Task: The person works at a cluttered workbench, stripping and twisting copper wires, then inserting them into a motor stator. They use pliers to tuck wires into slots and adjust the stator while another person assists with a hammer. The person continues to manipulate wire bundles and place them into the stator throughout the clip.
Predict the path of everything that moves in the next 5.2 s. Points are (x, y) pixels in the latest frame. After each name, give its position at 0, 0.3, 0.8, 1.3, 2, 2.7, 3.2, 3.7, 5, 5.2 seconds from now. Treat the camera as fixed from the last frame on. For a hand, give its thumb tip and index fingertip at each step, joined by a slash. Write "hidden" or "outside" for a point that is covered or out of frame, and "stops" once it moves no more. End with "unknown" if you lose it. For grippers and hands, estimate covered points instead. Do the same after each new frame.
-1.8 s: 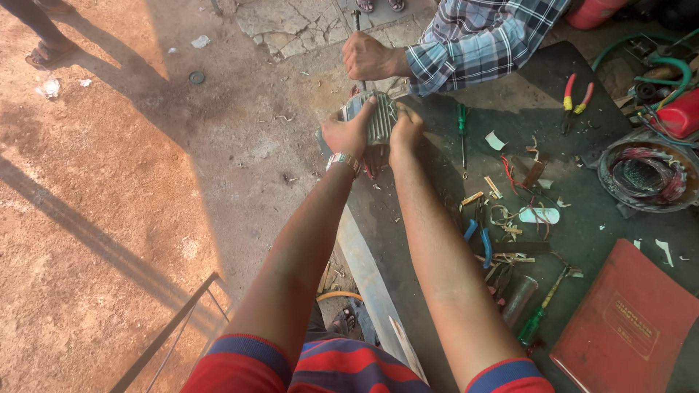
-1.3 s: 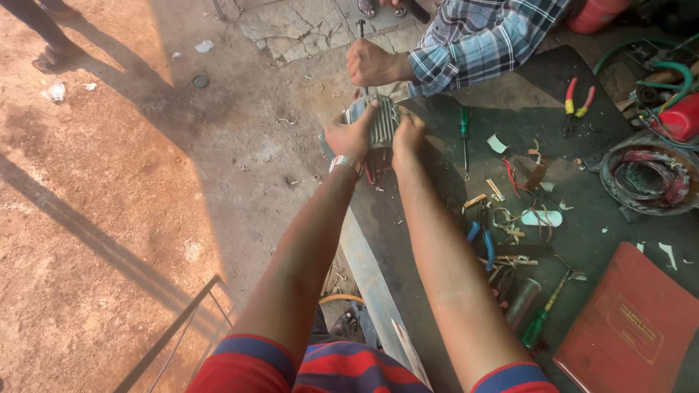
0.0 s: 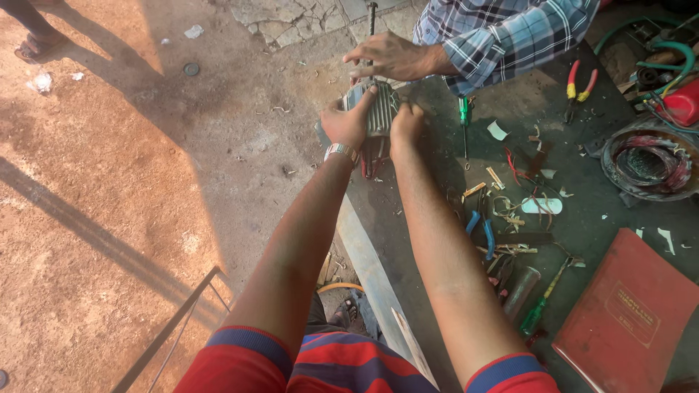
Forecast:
finned metal motor stator with copper windings: (371, 109) (372, 115) (378, 117) (377, 112) (391, 123) (396, 122) (399, 125) (385, 128) (406, 157) (407, 155)
left hand: (377, 83)/(356, 100) (375, 87)/(356, 101) (376, 93)/(357, 103) (373, 88)/(340, 103) (390, 98)/(355, 109) (397, 93)/(356, 110) (401, 96)/(358, 109) (401, 146)/(408, 116) (385, 191)/(423, 159) (393, 191)/(421, 156)
right hand: (407, 91)/(401, 94) (408, 95)/(407, 92) (530, 167)/(528, 164) (485, 170)/(490, 120) (473, 105)/(523, 75) (428, 170)/(429, 155) (386, 174)/(396, 165) (360, 170)/(377, 150) (421, 225)/(417, 203) (416, 229)/(416, 214)

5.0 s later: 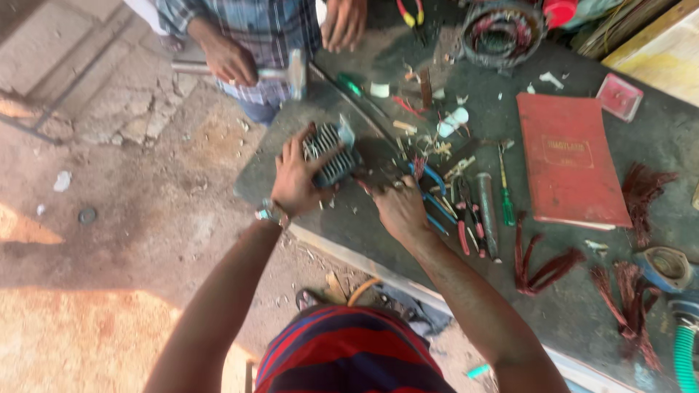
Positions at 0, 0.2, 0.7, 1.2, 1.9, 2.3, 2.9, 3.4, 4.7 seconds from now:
finned metal motor stator with copper windings: (329, 154) (329, 152) (328, 156) (326, 146) (348, 151) (349, 160) (325, 177) (329, 179) (338, 179)
pliers with curved blue handles: (423, 169) (423, 169) (423, 169) (423, 169) (423, 169) (423, 169) (423, 169) (417, 174) (393, 250)
left hand: (334, 192)/(343, 146) (341, 187)/(339, 144) (342, 162)/(344, 134) (336, 132)/(342, 114) (378, 140)/(375, 133) (378, 159)/(374, 143) (295, 202)/(361, 167) (360, 163)/(314, 124) (342, 182)/(352, 157)
right hand: (382, 196)/(366, 181) (381, 202)/(372, 190) (375, 218)/(362, 198) (363, 208)/(359, 188) (361, 216)/(363, 205) (378, 223)/(376, 211) (436, 208)/(435, 191) (401, 187)/(413, 166) (383, 266)/(379, 251)

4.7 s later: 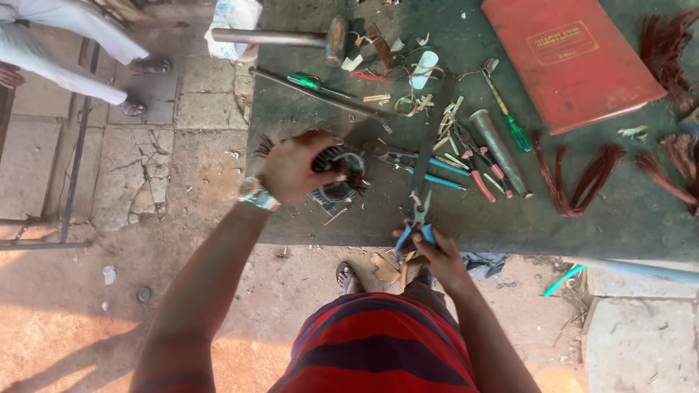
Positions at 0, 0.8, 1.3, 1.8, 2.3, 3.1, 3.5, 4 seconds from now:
pliers with curved blue handles: (417, 226) (415, 222) (360, 224) (361, 200) (359, 205) (368, 207) (363, 216) (362, 219)
right hand: (418, 235)/(409, 221) (418, 228)/(403, 222) (357, 241)/(353, 234) (376, 223)/(366, 182) (376, 225)/(368, 186) (379, 220)/(378, 203) (367, 220)/(366, 225) (369, 218)/(364, 225)

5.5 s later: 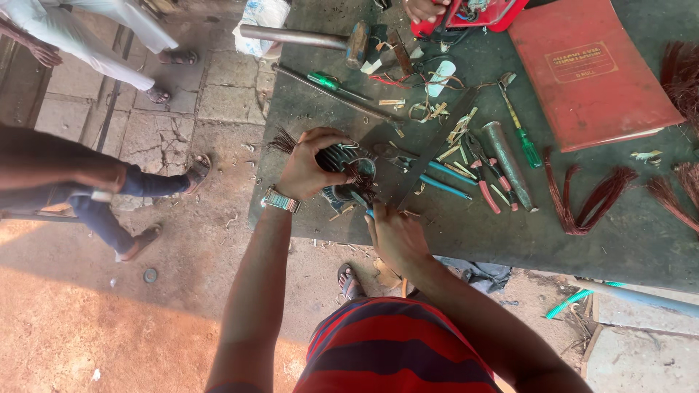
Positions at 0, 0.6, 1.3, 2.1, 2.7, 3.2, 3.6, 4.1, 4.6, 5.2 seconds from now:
finned metal motor stator with copper windings: (345, 172) (339, 178) (344, 170) (349, 170) (347, 171) (348, 173) (350, 174) (337, 173) (331, 179) (339, 175)
pliers with curved blue handles: (368, 209) (354, 224) (373, 204) (371, 202) (373, 203) (369, 205) (366, 203) (359, 209) (347, 219) (366, 215)
left hand: (348, 182)/(351, 143) (341, 195)/(346, 152) (347, 179)/(349, 142) (355, 179)/(353, 142) (355, 180)/(352, 144) (358, 184)/(354, 147) (355, 186)/(355, 151) (338, 185)/(343, 146) (332, 193)/(340, 154) (341, 185)/(345, 146)
right hand: (368, 218)/(377, 207) (362, 220)/(346, 223) (375, 214)/(380, 207) (386, 227)/(387, 202) (384, 231)/(380, 198) (385, 230)/(383, 209) (382, 229)/(382, 206) (355, 220)/(349, 218) (348, 223)/(340, 228) (359, 220)/(363, 230)

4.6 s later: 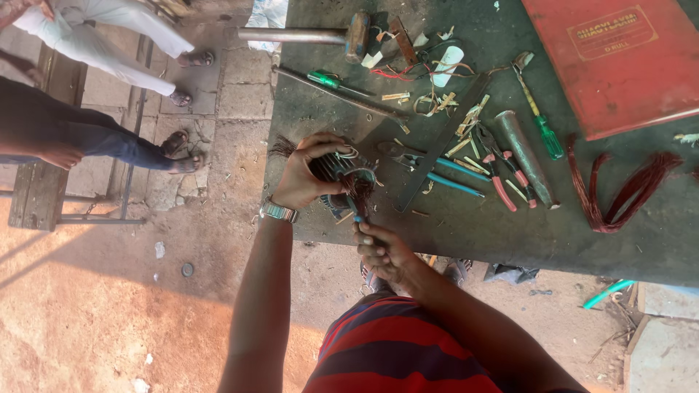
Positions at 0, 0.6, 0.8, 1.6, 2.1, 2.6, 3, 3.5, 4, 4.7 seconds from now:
finned metal motor stator with copper windings: (341, 178) (348, 173) (352, 172) (359, 169) (357, 170) (357, 172) (352, 173) (345, 178) (350, 173) (348, 168)
pliers with curved blue handles: (359, 217) (380, 211) (383, 203) (383, 197) (383, 197) (378, 194) (379, 197) (360, 211) (376, 207) hidden
left hand: (343, 192)/(348, 152) (350, 183)/(353, 143) (355, 181)/(355, 142) (364, 180)/(362, 141) (364, 181)/(363, 142) (364, 182)/(362, 144) (355, 185)/(357, 145) (344, 190)/(350, 149) (351, 185)/(357, 146) (353, 179)/(350, 142)
right hand: (360, 221)/(353, 226) (373, 217)/(378, 227) (396, 221)/(399, 209) (411, 219)/(411, 196) (410, 213)/(412, 189) (399, 207)/(402, 202) (376, 220)/(381, 216) (363, 220)/(361, 219) (365, 203)/(362, 211) (396, 213)/(392, 199)

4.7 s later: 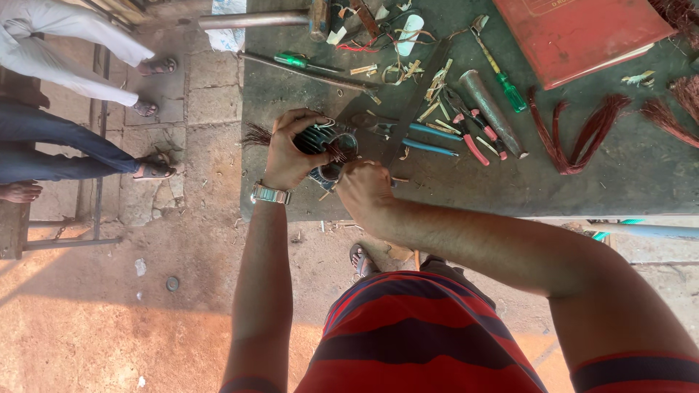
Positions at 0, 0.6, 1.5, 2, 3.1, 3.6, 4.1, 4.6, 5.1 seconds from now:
finned metal motor stator with copper windings: (327, 150) (328, 150) (320, 165) (326, 152) (324, 152) (324, 153) (324, 151) (322, 156) (314, 158)
pliers with curved blue handles: hidden hidden (337, 193) (361, 171) hidden hidden hidden (342, 170) (336, 182)
left hand: (332, 160)/(325, 123) (333, 162)/(328, 123) (321, 174)/(322, 135) (332, 159)/(325, 124) (325, 163)/(318, 128) (325, 164)/(318, 128) (324, 163)/(318, 127) (325, 166)/(317, 130) (316, 167)/(313, 131)
right hand: (379, 189)/(373, 177) (372, 190)/(369, 185) (345, 195)/(340, 200) (372, 176)/(367, 181) (371, 188)/(371, 164) (372, 201)/(362, 170) (365, 189)/(361, 180) (357, 183)/(352, 179) (345, 185)/(334, 196)

